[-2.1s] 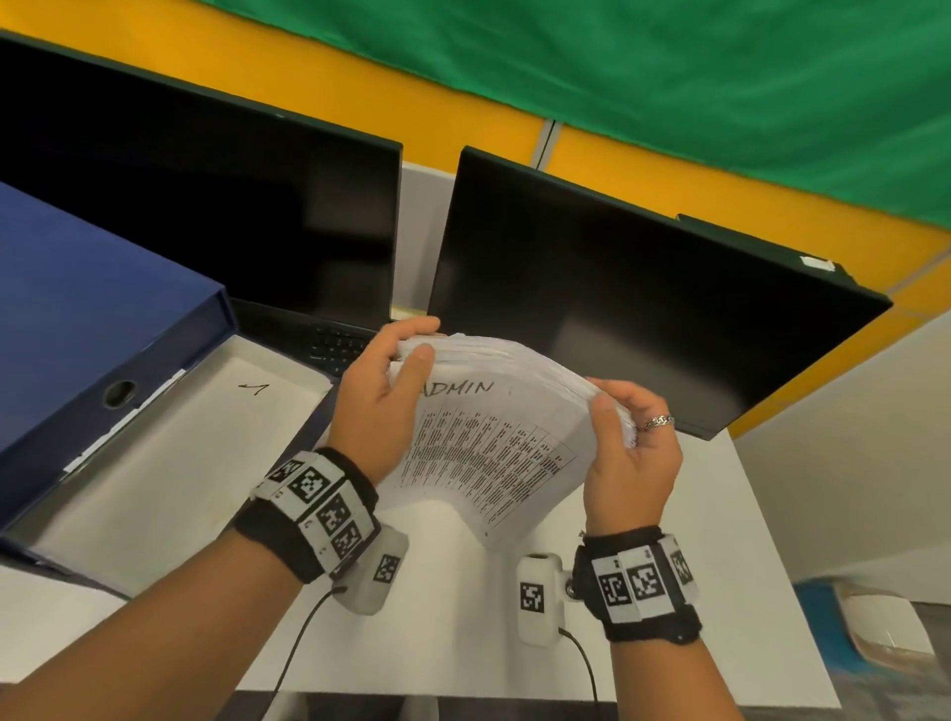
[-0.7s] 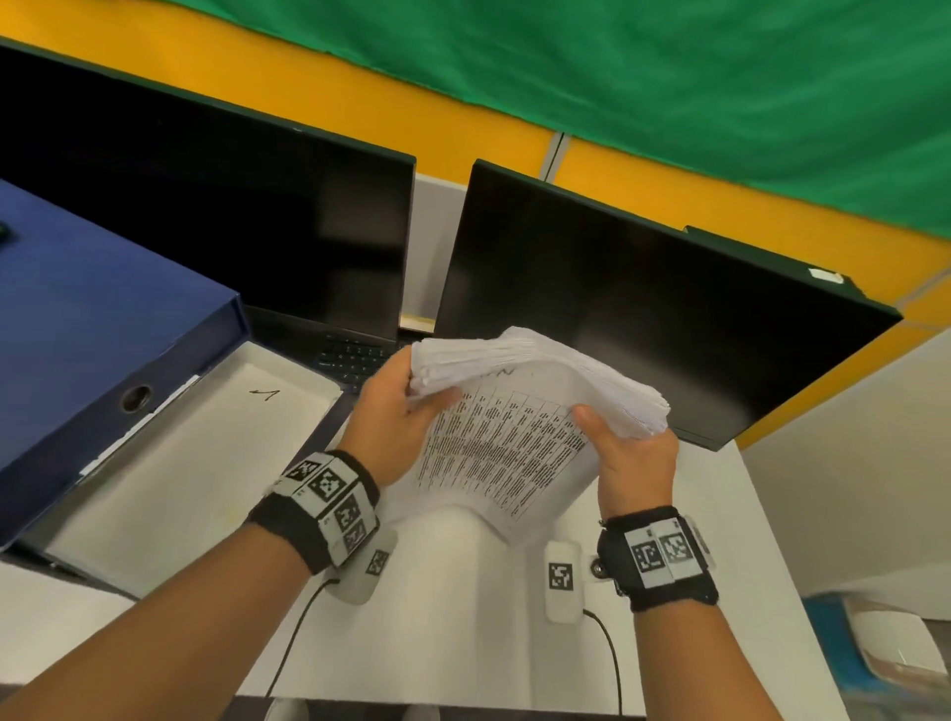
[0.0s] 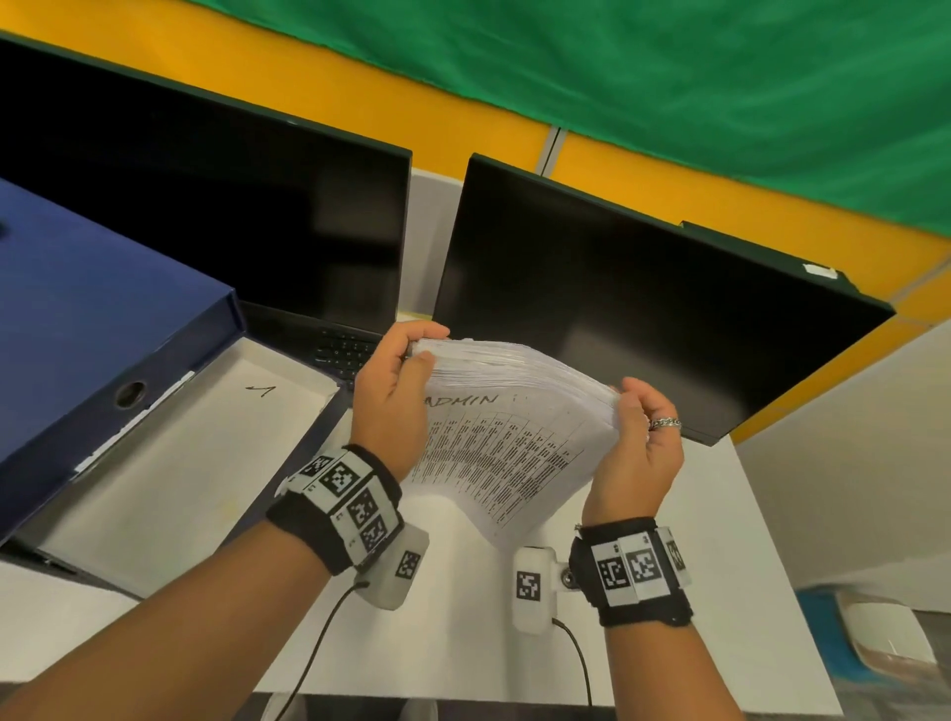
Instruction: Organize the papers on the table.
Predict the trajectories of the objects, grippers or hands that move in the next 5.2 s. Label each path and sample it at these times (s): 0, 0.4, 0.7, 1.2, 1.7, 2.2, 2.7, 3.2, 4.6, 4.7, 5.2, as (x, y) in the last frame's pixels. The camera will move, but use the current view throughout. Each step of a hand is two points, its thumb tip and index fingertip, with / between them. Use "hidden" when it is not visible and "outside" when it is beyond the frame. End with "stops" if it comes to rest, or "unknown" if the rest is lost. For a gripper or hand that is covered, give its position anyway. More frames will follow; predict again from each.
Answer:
stack of printed papers marked ADMIN: (508, 431) (514, 423) (510, 436) (509, 436) (517, 425) (507, 402) (477, 516) (506, 429) (487, 472) stops
left hand: (428, 344)/(446, 331) (478, 438)/(421, 325) (459, 399)/(456, 359) (441, 362)/(428, 336) (479, 406)/(437, 333) (459, 368)/(454, 343) (398, 502)/(353, 482) (394, 446)/(384, 415) (402, 423)/(399, 410) (402, 422)/(401, 414) (394, 412)/(399, 418)
right hand: (622, 395)/(627, 380) (559, 427)/(610, 391) (562, 420)/(590, 399) (630, 410)/(643, 391) (557, 421)/(580, 400) (580, 419)/(689, 395) (551, 537)/(569, 534) (582, 490)/(605, 474) (613, 465)/(613, 461) (605, 467)/(604, 467) (597, 464)/(606, 456)

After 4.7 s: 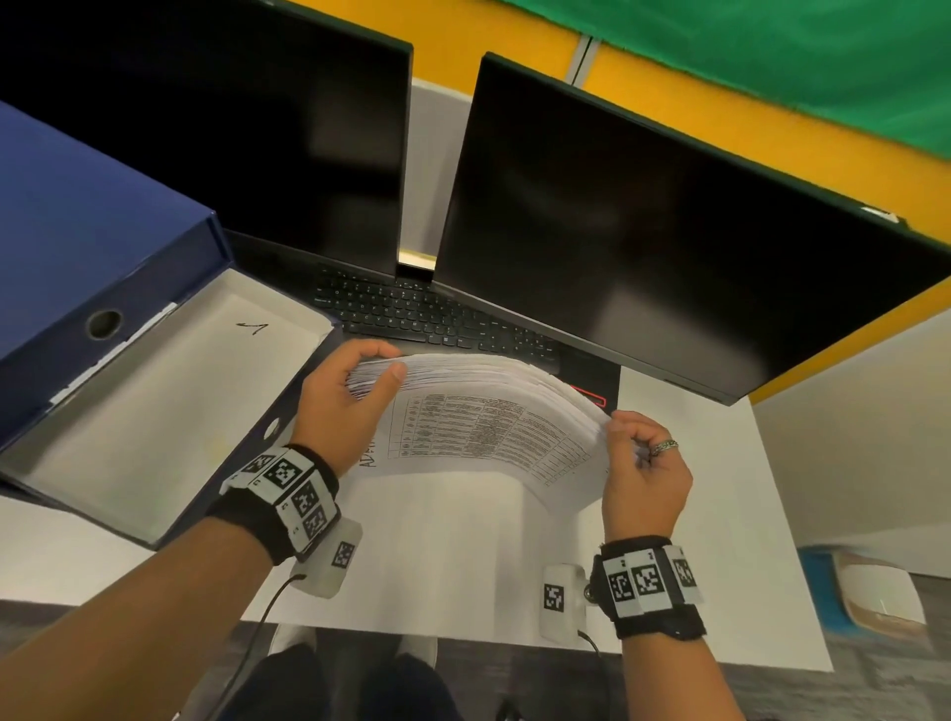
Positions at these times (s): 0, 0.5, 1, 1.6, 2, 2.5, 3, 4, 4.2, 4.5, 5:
stack of printed papers marked ADMIN: (483, 421) (483, 423) (489, 422) (487, 421) (539, 353) (547, 347) (519, 371) (520, 372) (522, 368) (517, 359) (533, 347)
left hand: (396, 367)/(396, 357) (388, 355)/(394, 362) (452, 406)/(440, 339) (480, 395)/(488, 369) (454, 330)/(446, 321) (449, 367)/(437, 338) (427, 346)/(430, 324) (432, 289)/(475, 257) (479, 310)/(414, 197) (492, 315)/(478, 303) (416, 330)/(401, 294)
right hand: (614, 424)/(613, 423) (606, 419)/(616, 412) (559, 436)/(594, 392) (563, 422)/(575, 406) (588, 388)/(711, 374) (578, 392)/(609, 360) (559, 407)/(598, 375) (557, 401)/(600, 376) (566, 383)/(596, 362) (556, 340)/(579, 320) (605, 398)/(639, 370)

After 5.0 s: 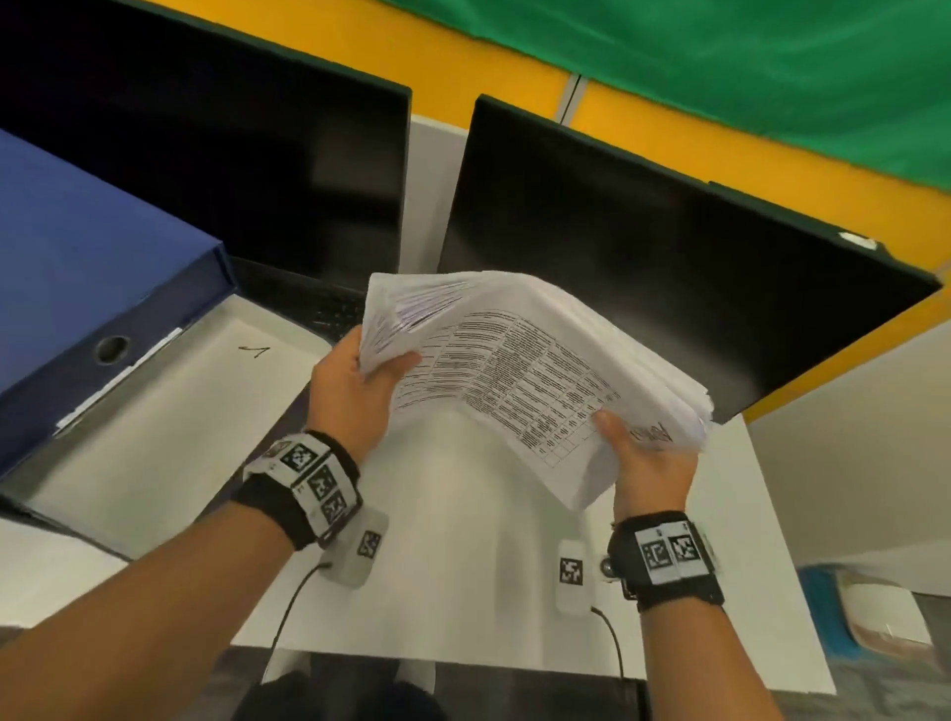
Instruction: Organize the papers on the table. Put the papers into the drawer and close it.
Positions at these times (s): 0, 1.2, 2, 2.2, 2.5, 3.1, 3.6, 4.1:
stack of printed papers marked ADMIN: (528, 369) (505, 403) (490, 439) (488, 431) (495, 432) (457, 494) (451, 501) (505, 417)
left hand: (414, 352)/(400, 318) (381, 412)/(377, 382) (384, 370)/(388, 367) (408, 400)/(372, 355) (403, 411)/(401, 381) (366, 462)/(341, 441) (346, 481)/(334, 461) (269, 383)/(331, 403)
right hand: (599, 418)/(630, 390) (603, 469)/(612, 454) (622, 444)/(635, 440) (592, 464)/(662, 435) (589, 471)/(607, 450) (551, 504)/(570, 496) (524, 521)/(529, 507) (595, 466)/(602, 433)

